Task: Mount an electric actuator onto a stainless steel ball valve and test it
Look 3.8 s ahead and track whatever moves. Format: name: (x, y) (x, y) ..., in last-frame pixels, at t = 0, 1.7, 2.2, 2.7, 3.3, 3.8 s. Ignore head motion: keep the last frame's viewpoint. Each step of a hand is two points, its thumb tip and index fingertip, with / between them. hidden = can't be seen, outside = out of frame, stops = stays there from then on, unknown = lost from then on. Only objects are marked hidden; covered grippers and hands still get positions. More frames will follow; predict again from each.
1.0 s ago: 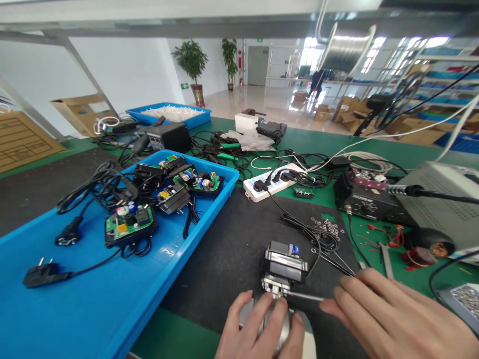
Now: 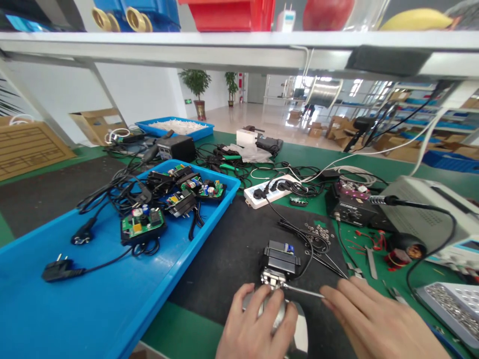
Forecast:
steel ball valve with black electric actuator: (277, 281) (278, 284) (279, 288) (279, 294) (285, 323) (276, 298)
left hand: (298, 331)/(294, 306) (261, 289)/(258, 288) (259, 282)/(263, 290) (266, 302)/(267, 287) (266, 308)/(268, 287) (267, 307)/(268, 286)

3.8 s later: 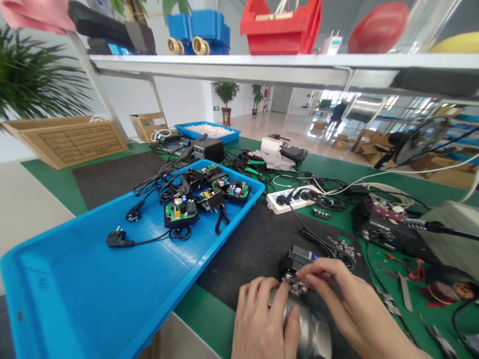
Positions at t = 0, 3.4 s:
steel ball valve with black electric actuator: (301, 297) (310, 294)
right hand: (311, 277)/(304, 275) (310, 253)/(312, 287)

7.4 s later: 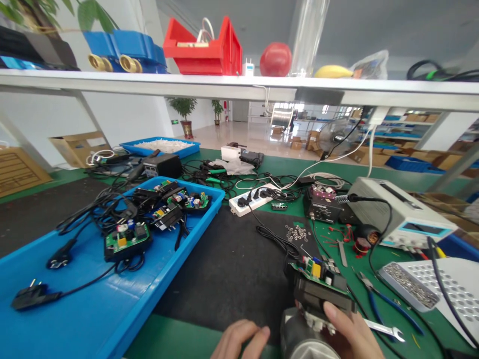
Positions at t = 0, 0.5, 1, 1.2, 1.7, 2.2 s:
steel ball valve with black electric actuator: (316, 314) (305, 290) (296, 269) (292, 261) (270, 248) (279, 232)
black actuator power cord: (275, 240) (263, 248) (237, 248) (231, 244) (221, 233) (221, 233)

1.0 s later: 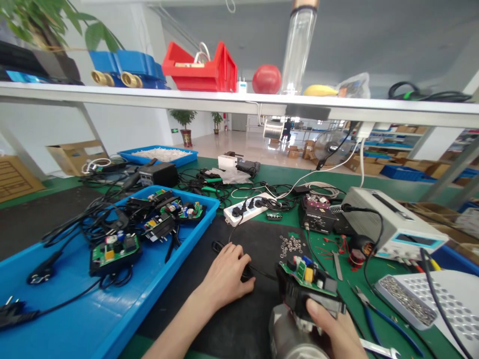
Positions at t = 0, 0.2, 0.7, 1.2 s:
steel ball valve with black electric actuator: (288, 282) (284, 274) (263, 260) (273, 242)
black actuator power cord: (231, 259) (224, 254) (215, 243) (215, 243)
left hand: (252, 278)/(251, 265) (242, 273)/(244, 252) (241, 254)/(245, 236) (263, 225)/(258, 210)

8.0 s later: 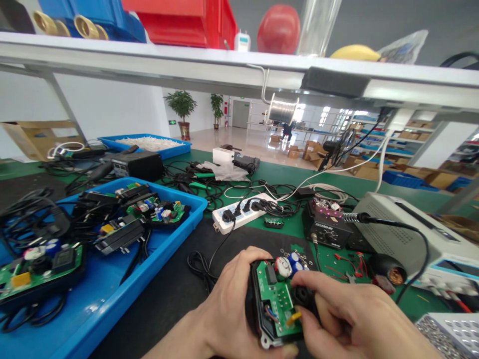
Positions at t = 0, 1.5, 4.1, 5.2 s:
steel ball valve with black electric actuator: (281, 297) (284, 296) (281, 290) (286, 278)
left hand: (292, 355)/(275, 264) (291, 353)/(277, 264) (285, 343)/(272, 261) (272, 302)/(267, 260)

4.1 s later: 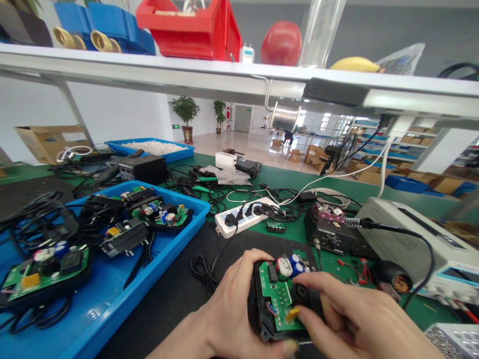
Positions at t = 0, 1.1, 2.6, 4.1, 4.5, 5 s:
steel ball valve with black electric actuator: (284, 295) (289, 283) (282, 316) (283, 325) stops
left hand: (288, 350)/(275, 266) (275, 307)/(270, 265) (268, 296)/(278, 286) stops

